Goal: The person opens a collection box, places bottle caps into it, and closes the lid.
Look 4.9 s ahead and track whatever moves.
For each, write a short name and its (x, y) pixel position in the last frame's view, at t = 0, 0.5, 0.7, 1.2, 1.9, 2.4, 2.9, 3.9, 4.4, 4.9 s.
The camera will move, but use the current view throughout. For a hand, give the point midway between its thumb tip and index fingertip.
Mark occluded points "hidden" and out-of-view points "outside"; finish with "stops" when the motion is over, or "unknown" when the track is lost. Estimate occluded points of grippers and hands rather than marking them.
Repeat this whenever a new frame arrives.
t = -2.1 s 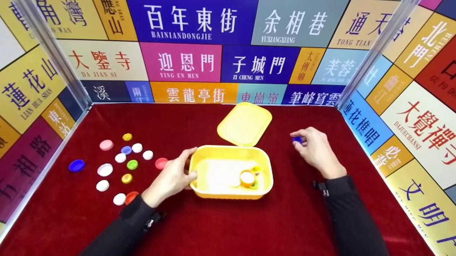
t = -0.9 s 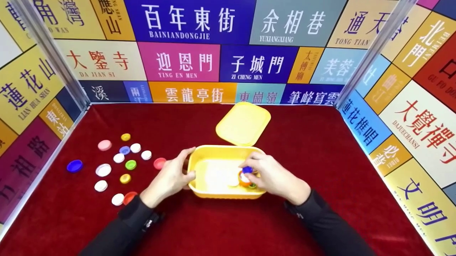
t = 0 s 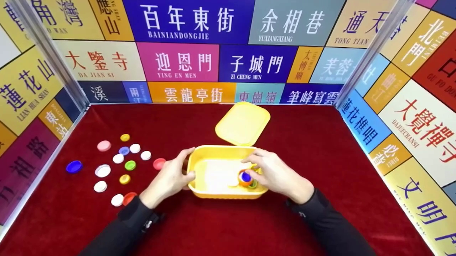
coral red bottle cap: (159, 164) (159, 164) (159, 164) (159, 164) (159, 164) (159, 164) (159, 164) (161, 160) (184, 156) (201, 173)
left hand: (199, 158) (200, 158) (200, 158) (200, 158) (200, 158) (188, 148) (173, 159) (171, 157) (195, 153) (210, 169)
right hand: (249, 165) (260, 148) (267, 144) (265, 158) (264, 163) stops

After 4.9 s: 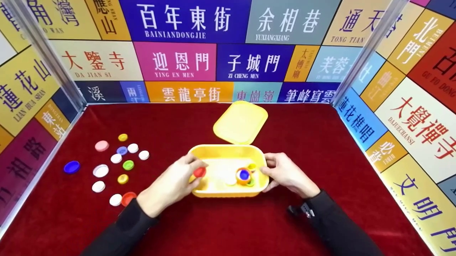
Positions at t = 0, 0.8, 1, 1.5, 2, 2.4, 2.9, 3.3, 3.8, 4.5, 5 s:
coral red bottle cap: (199, 172) (201, 183) stops
white bottle cap: (144, 155) (144, 155) (144, 155) hidden hidden hidden hidden hidden (148, 157) (176, 154) (198, 168)
left hand: (208, 168) (206, 165) (202, 161) (183, 150) (166, 151) (162, 153) (160, 155) (157, 154) (155, 155) (189, 150) (207, 164)

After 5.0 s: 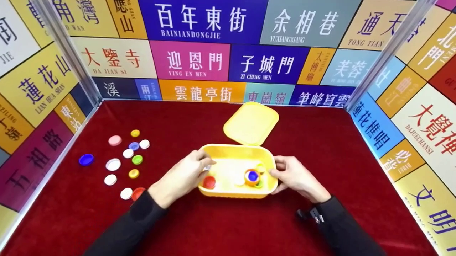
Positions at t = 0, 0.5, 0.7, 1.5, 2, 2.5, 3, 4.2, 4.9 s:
pink bottle cap: (115, 140) (115, 140) (115, 140) (115, 140) (115, 140) (115, 140) (116, 140) (131, 135) (179, 141)
left hand: (216, 164) (216, 162) (215, 161) (202, 148) (164, 135) (125, 131) (120, 137) (139, 131) (191, 139)

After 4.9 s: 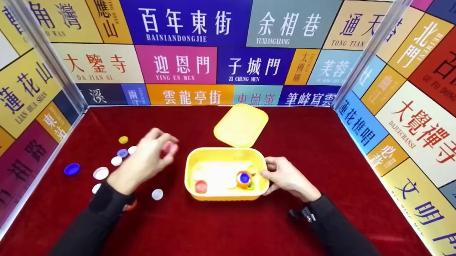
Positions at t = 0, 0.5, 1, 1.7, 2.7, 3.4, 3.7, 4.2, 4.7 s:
pink bottle cap: (168, 146) (204, 167) (213, 179) stops
white bottle cap: (132, 150) (132, 150) (132, 150) (132, 150) hidden (134, 150) (134, 149) (147, 146) (179, 150)
left hand: (180, 144) (210, 166) (214, 170) (207, 160) (153, 142) (142, 146) (142, 146) (156, 143) (188, 148)

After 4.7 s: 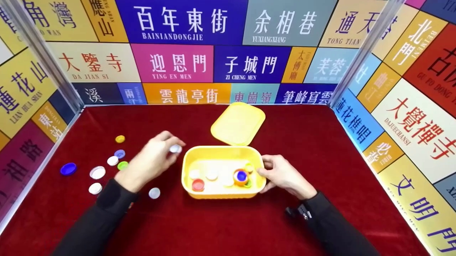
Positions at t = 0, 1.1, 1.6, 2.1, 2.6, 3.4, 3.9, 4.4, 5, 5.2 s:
white bottle cap: (175, 149) (205, 175) stops
white bottle cap: (154, 193) (154, 193) (154, 193) (154, 193) (154, 193) (154, 191) (155, 188) (161, 174) (194, 169) (200, 171)
left hand: (185, 146) (211, 167) (207, 166) (197, 161) (176, 163) (162, 190) (164, 188) (172, 170) (205, 165) (209, 169)

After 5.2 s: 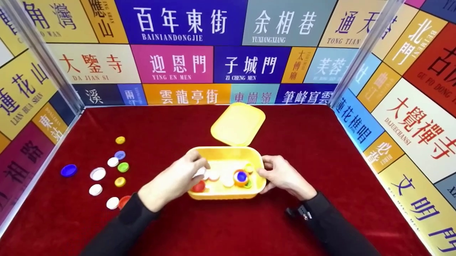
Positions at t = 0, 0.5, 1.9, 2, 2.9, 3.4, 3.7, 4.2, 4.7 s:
light blue bottle cap: (120, 155) (120, 155) hidden hidden (123, 153) (123, 153) (130, 148) (158, 147) (189, 163)
left hand: (210, 169) (210, 170) (154, 138) (149, 140) (134, 151) (134, 150) (142, 145) (169, 143) (199, 160)

